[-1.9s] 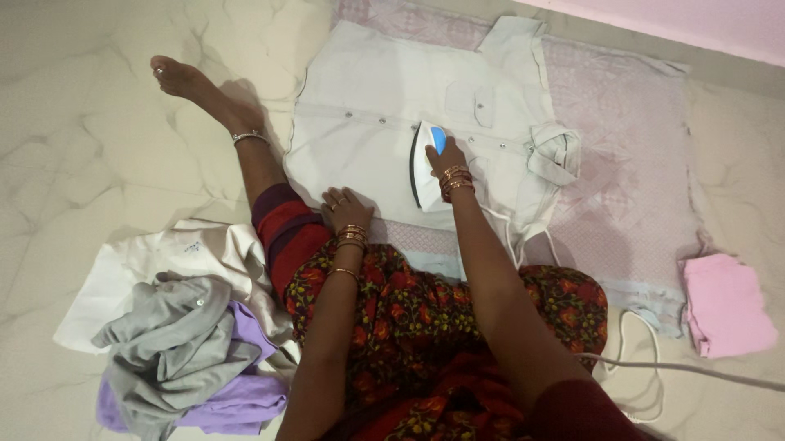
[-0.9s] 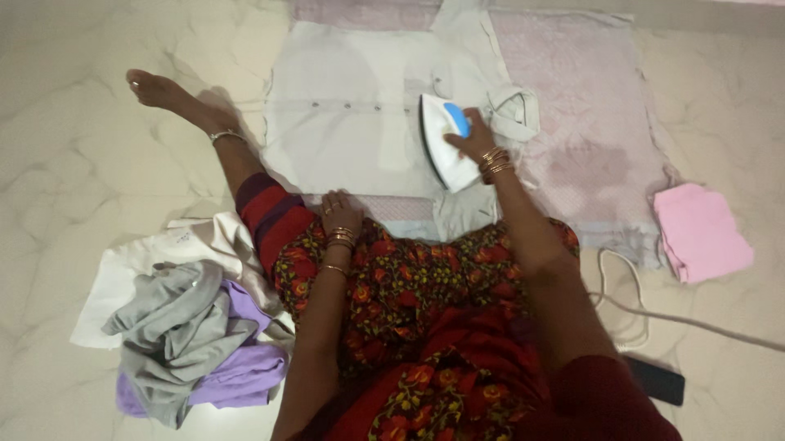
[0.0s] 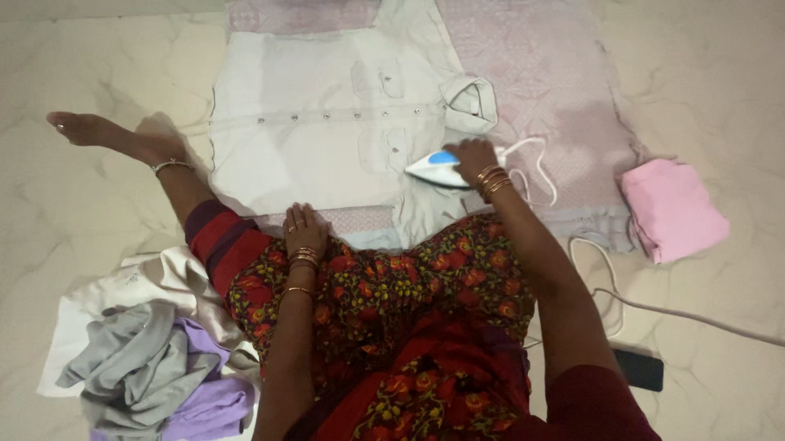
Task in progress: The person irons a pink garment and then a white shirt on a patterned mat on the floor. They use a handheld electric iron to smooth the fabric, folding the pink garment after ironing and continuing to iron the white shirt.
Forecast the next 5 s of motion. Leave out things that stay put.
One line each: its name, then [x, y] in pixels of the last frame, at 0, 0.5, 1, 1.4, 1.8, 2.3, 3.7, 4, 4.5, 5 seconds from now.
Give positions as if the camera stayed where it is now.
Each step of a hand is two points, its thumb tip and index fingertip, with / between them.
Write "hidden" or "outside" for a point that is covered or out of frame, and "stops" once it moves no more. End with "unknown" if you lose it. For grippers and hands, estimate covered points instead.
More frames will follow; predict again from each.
white and blue electric iron: [446, 168] [446, 140] [453, 166] [451, 152] [448, 140] [446, 166] [429, 108] [422, 106] [412, 77] [409, 80]
left hand: [328, 221]/[304, 201] [329, 223]/[305, 204] [327, 225]/[303, 204] [324, 226]/[301, 207] [325, 227]/[302, 207] [325, 224]/[301, 204] [322, 201]/[293, 189] stops
right hand: [457, 170]/[448, 149] [450, 133]/[456, 113] [462, 161]/[461, 139] [457, 142]/[465, 123] [453, 130]/[460, 112] [458, 166]/[453, 139] [428, 101]/[443, 74] [430, 113]/[436, 76] [422, 81]/[428, 45] [416, 80]/[423, 45]

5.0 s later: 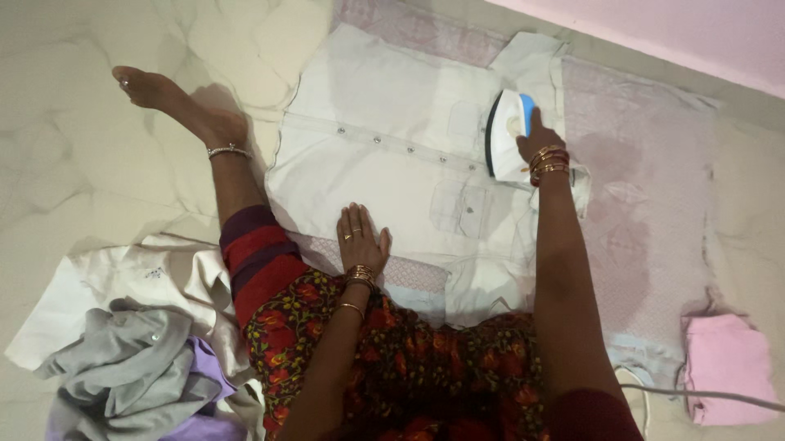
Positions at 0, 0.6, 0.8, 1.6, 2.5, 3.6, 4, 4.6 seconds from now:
white and blue electric iron: [510, 135] [508, 139] [513, 128] [507, 112] [471, 149] [452, 109] [444, 91] [429, 92]
right hand: [519, 139]/[539, 107] [513, 142]/[540, 113] [521, 133]/[542, 101] [523, 120]/[529, 82] [489, 155]/[490, 118] [462, 109]/[477, 75] [456, 95]/[466, 56] [444, 93]/[443, 53]

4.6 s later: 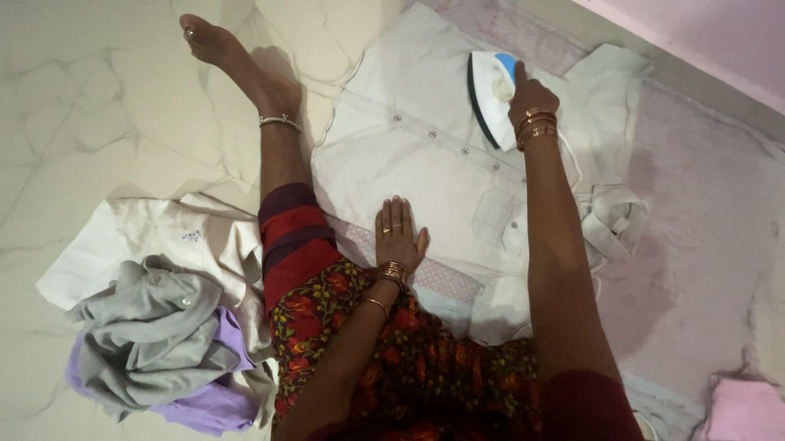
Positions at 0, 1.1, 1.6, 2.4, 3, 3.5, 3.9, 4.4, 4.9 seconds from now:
white and blue electric iron: [497, 97] [445, 88] [433, 108] [424, 86] [450, 73] [460, 82] [471, 93] [482, 70] [493, 109]
right hand: [512, 101]/[521, 59] [472, 89]/[464, 47] [454, 114]/[442, 75] [452, 85]/[433, 51] [481, 67]/[471, 32] [486, 86]/[479, 46] [496, 96]/[491, 59] [514, 67]/[505, 28] [520, 110]/[517, 72]

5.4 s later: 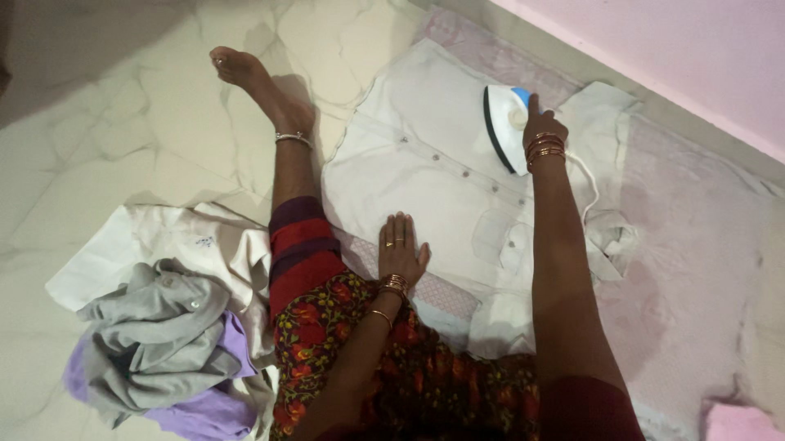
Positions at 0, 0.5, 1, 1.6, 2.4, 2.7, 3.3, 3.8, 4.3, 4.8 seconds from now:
white and blue electric iron: [509, 126] [521, 128] [540, 125] [673, 224] [729, 331] [725, 321] [699, 320] [695, 314] [690, 286] [690, 286]
left hand: [425, 243]/[405, 215] [425, 242]/[405, 214] [425, 242]/[406, 214] [430, 247]/[412, 218] [430, 244]/[414, 214] [434, 244]/[418, 214] [434, 256]/[420, 226] [430, 266]/[418, 236] [425, 278]/[418, 249] [423, 286]/[420, 259]
right hand: [536, 123]/[537, 94] [542, 121]/[551, 95] [557, 140]/[579, 99] [674, 255]/[720, 251] [710, 340]/[736, 369] [710, 336]/[734, 358] [686, 334]/[721, 349] [674, 327]/[721, 359] [563, 309]/[564, 309] [568, 330]/[569, 328]

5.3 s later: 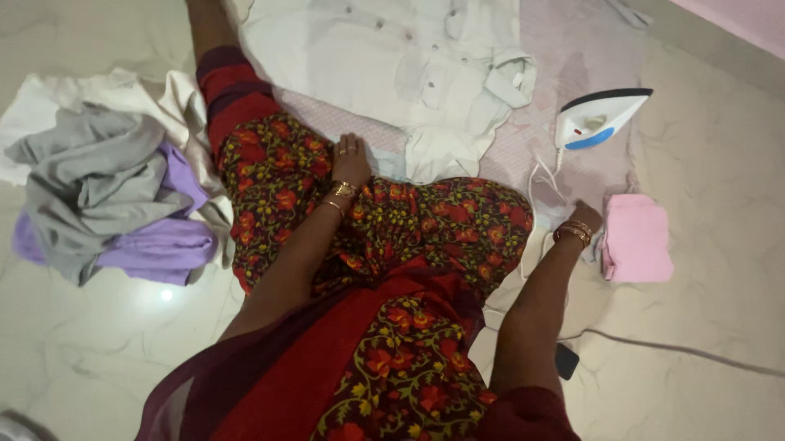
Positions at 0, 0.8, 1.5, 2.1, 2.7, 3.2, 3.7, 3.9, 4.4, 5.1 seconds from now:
white and blue electric iron: [597, 120] [597, 120] [597, 120] [597, 120] [597, 120] [597, 120] [597, 120] [597, 120] [592, 116] [589, 89]
white button-up shirt: [390, 47] [382, 45] [389, 33] [377, 24] [372, 18] [379, 18] [377, 17] [385, 11] stops
left hand: [363, 156]/[359, 133] [357, 157]/[354, 135] [359, 159]/[357, 133] [372, 130]/[370, 113] [403, 85]/[394, 83] [418, 107]/[409, 84] [414, 115]/[414, 91] [414, 115]/[419, 90] [450, 128]/[455, 99] [477, 75]/[484, 60]
right hand: [572, 202]/[574, 198] [467, 137]/[476, 128] [500, 95]/[505, 89] [486, 135]/[488, 137] [472, 144]/[478, 147] [471, 145]/[480, 143] [470, 151]/[481, 151] [502, 131]/[504, 132] [576, 123]/[603, 137] [599, 92]/[614, 103]

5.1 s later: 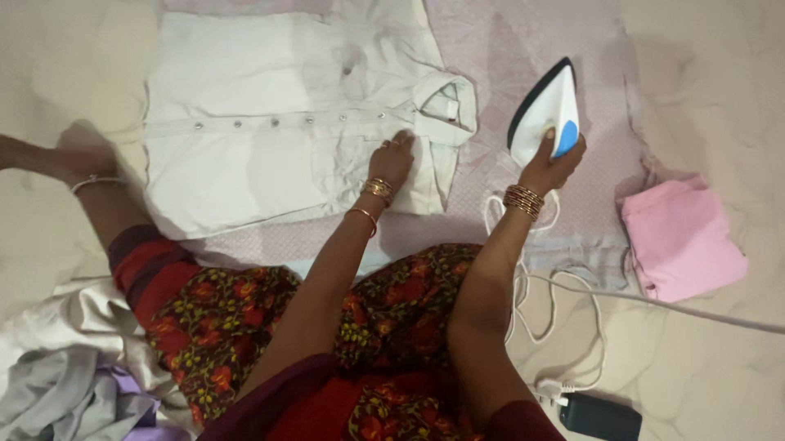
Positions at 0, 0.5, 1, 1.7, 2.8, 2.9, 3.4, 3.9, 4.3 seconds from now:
white and blue electric iron: [546, 119] [542, 112] [474, 134] [395, 200] [411, 193] [410, 186] [395, 196] [386, 201] [384, 196]
white button-up shirt: [298, 121] [290, 118] [309, 134] stops
left hand: [410, 154]/[411, 136] [408, 134]/[408, 118] [351, 227]/[347, 201] [339, 237]/[330, 211] [343, 238]/[328, 211] [343, 238]/[329, 212] stops
right hand: [553, 130]/[579, 132] [549, 124]/[570, 122] [485, 138]/[503, 112] [394, 195]/[387, 174] [415, 181]/[421, 162] [412, 173]/[423, 156] [403, 187]/[402, 166] [391, 194]/[384, 173] [388, 189]/[385, 168]

